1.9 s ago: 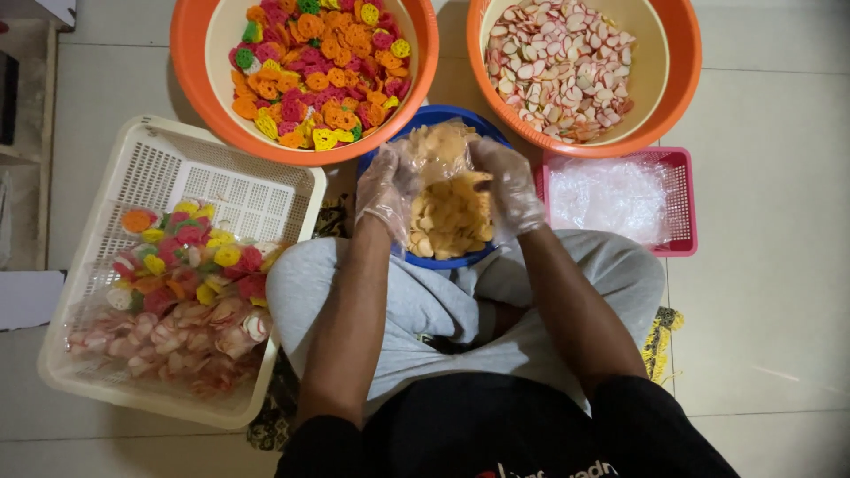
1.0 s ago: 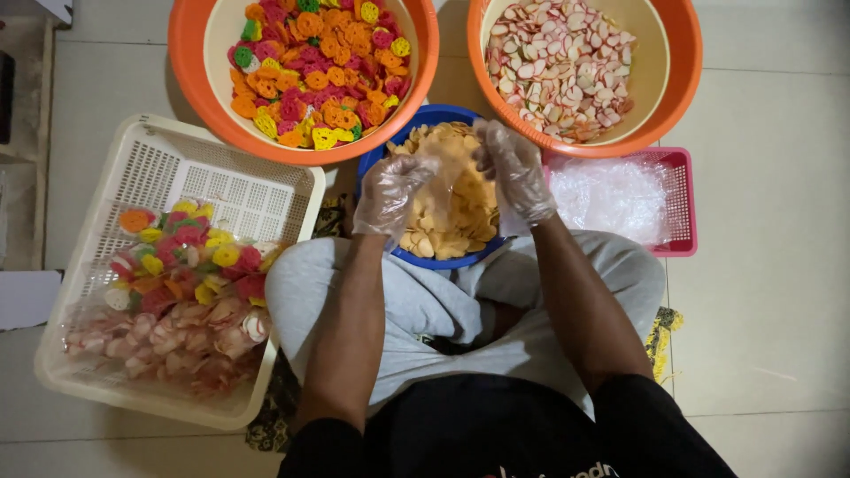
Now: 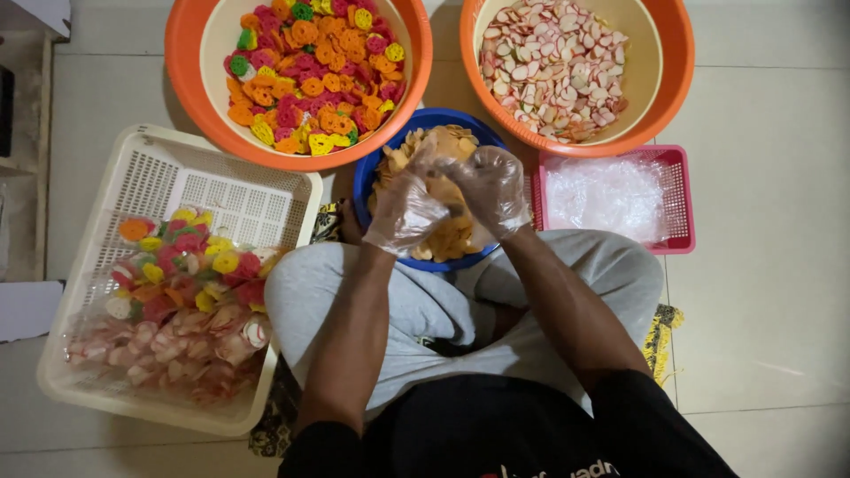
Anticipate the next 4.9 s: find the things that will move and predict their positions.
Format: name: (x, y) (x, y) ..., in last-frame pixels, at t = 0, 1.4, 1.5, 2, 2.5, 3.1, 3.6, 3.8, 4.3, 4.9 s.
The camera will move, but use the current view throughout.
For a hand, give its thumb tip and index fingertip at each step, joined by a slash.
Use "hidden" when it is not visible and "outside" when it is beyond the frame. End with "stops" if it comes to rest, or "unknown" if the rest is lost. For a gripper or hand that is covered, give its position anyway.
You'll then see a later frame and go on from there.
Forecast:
left hand: (413, 168)/(413, 161) (420, 156)/(406, 159) (412, 157)/(400, 160) (405, 153)/(396, 159) (407, 156)/(398, 158) (413, 159)/(405, 163) (425, 169)/(423, 159) (426, 169)/(427, 162) (389, 143)/(430, 165) (391, 147)/(407, 136)
right hand: (439, 163)/(464, 176) (436, 219)/(450, 190) (427, 232)/(444, 200) (452, 198)/(442, 184) (457, 180)/(461, 161) (437, 146)/(444, 120) (443, 160)/(438, 127) (445, 159)/(432, 123) (440, 160)/(419, 99) (441, 166)/(446, 107)

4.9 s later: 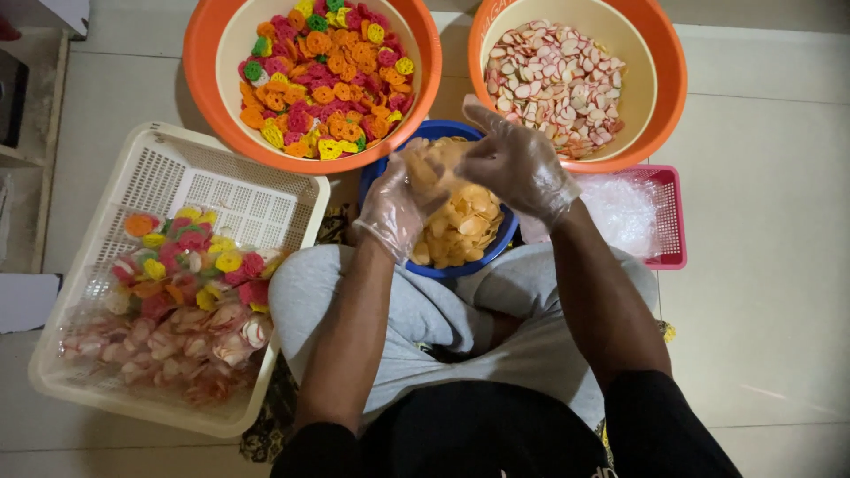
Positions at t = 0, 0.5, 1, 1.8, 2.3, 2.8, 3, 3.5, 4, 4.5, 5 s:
clear plastic bag: (430, 170) (418, 172) (407, 165) (405, 166) (413, 168) (418, 173) (417, 170) (417, 165) (401, 163) stops
left hand: (400, 152)/(415, 142) (390, 154)/(398, 161) (372, 153)/(390, 149) (370, 154)/(390, 153) (380, 157)/(400, 152) (390, 152)/(409, 155) (396, 151)/(412, 154) (392, 156)/(406, 163) (372, 154)/(383, 157) (376, 151)/(386, 156) (379, 152)/(385, 159)
right hand: (450, 170)/(456, 114) (497, 118)/(495, 105) (415, 214)/(426, 185) (443, 207)/(442, 194) (470, 138)/(480, 130) (435, 168)/(441, 147) (435, 160)/(439, 144) (468, 123)/(455, 113) (445, 234)/(462, 210) (444, 222)/(441, 213) (442, 213)/(444, 205)

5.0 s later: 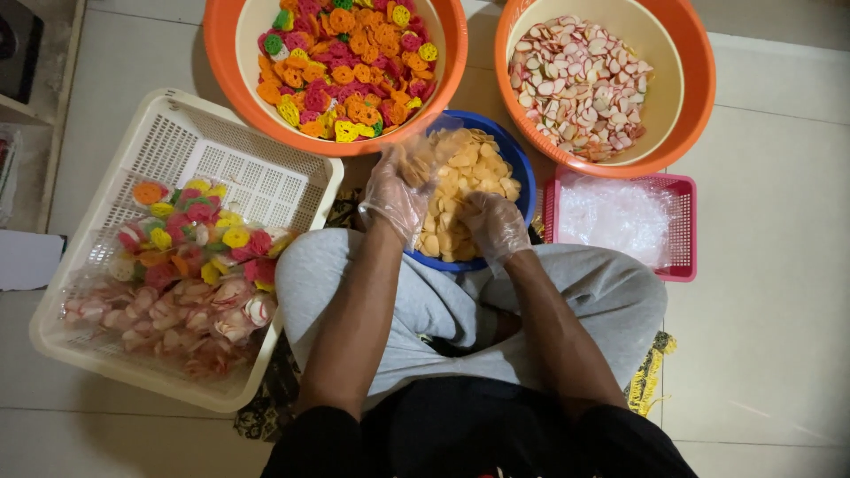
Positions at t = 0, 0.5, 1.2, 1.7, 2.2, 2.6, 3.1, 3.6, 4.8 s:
clear plastic bag: (422, 157) (423, 156) (429, 161) (433, 160) (433, 154) (444, 141) (441, 147) (439, 150) (465, 164)
left hand: (401, 141)/(406, 148) (406, 143)/(406, 157) (414, 140)/(420, 149) (417, 143)/(430, 155) (407, 136)/(422, 141) (430, 139)/(427, 126) (418, 139)/(425, 133) (415, 136)/(427, 135) (443, 151)/(468, 156)
right hand: (458, 208)/(460, 199) (480, 196)/(482, 178) (457, 139)/(444, 112) (448, 124)/(442, 94) (451, 178)/(460, 154) (436, 205)/(442, 182) (445, 205)/(450, 201) (451, 191)/(452, 186) (496, 135)/(487, 132)

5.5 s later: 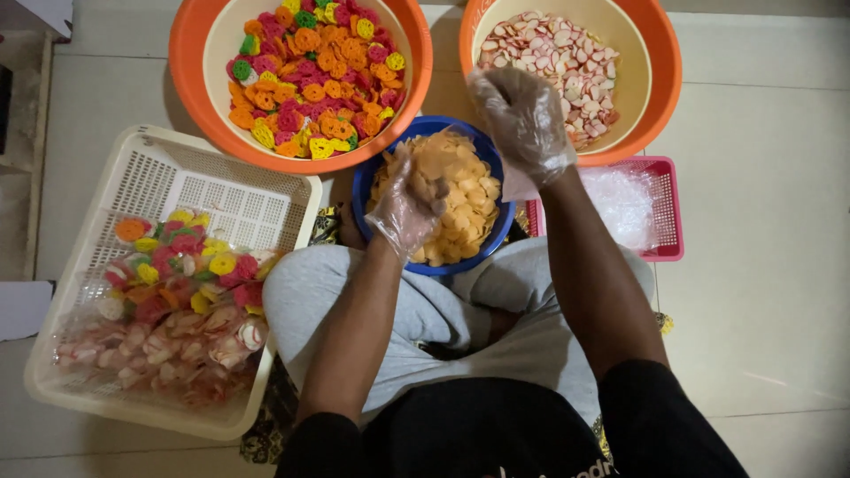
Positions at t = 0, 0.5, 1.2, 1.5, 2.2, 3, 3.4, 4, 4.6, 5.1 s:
clear plastic bag: (433, 169) (433, 163) (431, 164) (426, 167) (425, 166) (423, 171) (428, 165) (416, 160) (405, 168) (408, 168)
left hand: (406, 150)/(429, 158) (405, 142)/(424, 159) (418, 145)/(422, 157) (405, 138)/(418, 150) (399, 151)/(412, 154) (399, 146)/(410, 152) (414, 142)/(421, 151) (381, 141)/(406, 150) (370, 145)/(403, 152) (374, 143)/(401, 152)
right hand: (475, 78)/(478, 105) (436, 214)/(452, 193) (451, 192)/(459, 179) (463, 185)/(469, 172) (477, 151)/(474, 146) (435, 156)/(433, 143) (442, 169)/(441, 159) (488, 115)/(484, 115) (419, 179)/(426, 157) (435, 160)/(450, 168)

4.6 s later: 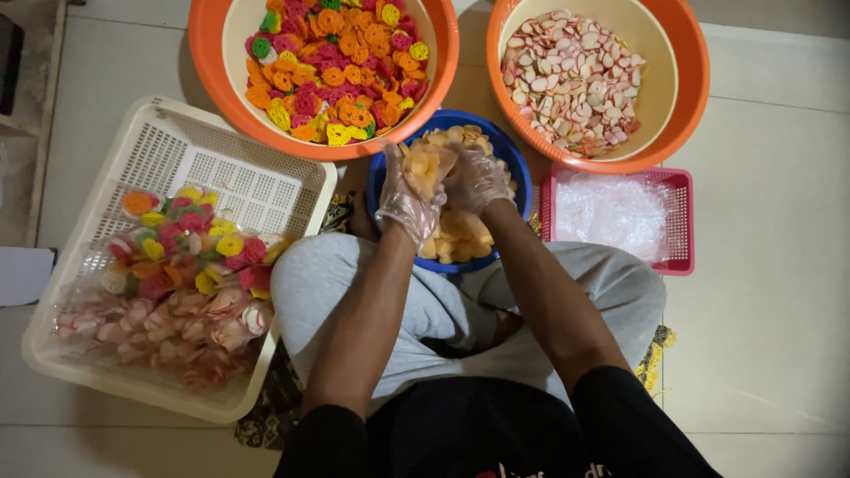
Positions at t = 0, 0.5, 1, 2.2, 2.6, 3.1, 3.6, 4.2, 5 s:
clear plastic bag: (425, 166) (428, 166) (430, 165) (439, 170) (439, 170) (442, 171) (446, 174) (442, 167) (442, 137)
small bunch of tan crackers: hidden hidden hidden (474, 127) (460, 145) hidden hidden hidden hidden
left hand: (393, 139)/(424, 149) (396, 138)/(422, 149) (396, 140)/(422, 153) (419, 143)/(440, 161) (419, 147)/(445, 163) (417, 151)/(436, 157) (434, 148)/(430, 164) (416, 145)/(434, 157) (418, 146)/(422, 134)
right hand: (436, 178)/(445, 155) (455, 159)/(469, 168) (477, 154)/(485, 166) (476, 126)/(489, 103) (453, 148)/(466, 128) (455, 153)/(453, 141) (462, 159)/(458, 140) (487, 122)/(478, 118) (441, 200)/(450, 199)

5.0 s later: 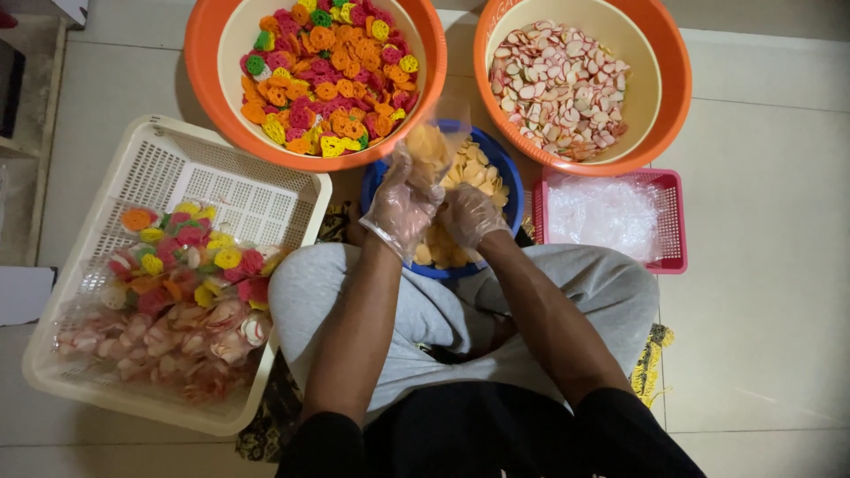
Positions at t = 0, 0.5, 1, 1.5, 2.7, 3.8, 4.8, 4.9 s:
clear plastic bag: (432, 143) (426, 150) (428, 155) (441, 166) (428, 164) stops
left hand: (408, 153)/(412, 142) (399, 154)/(407, 145) (400, 150)/(412, 142) (418, 156)/(427, 149) (400, 143)/(423, 156) (400, 143)/(412, 152) (404, 146)/(419, 148) (405, 149)/(420, 150)
right hand: (435, 206)/(443, 205) (454, 205)/(464, 197) (485, 169)/(483, 155) (465, 164)/(460, 146) (474, 160)/(472, 148) (450, 216)/(447, 212) (485, 144)/(490, 141) (488, 125)/(492, 122)

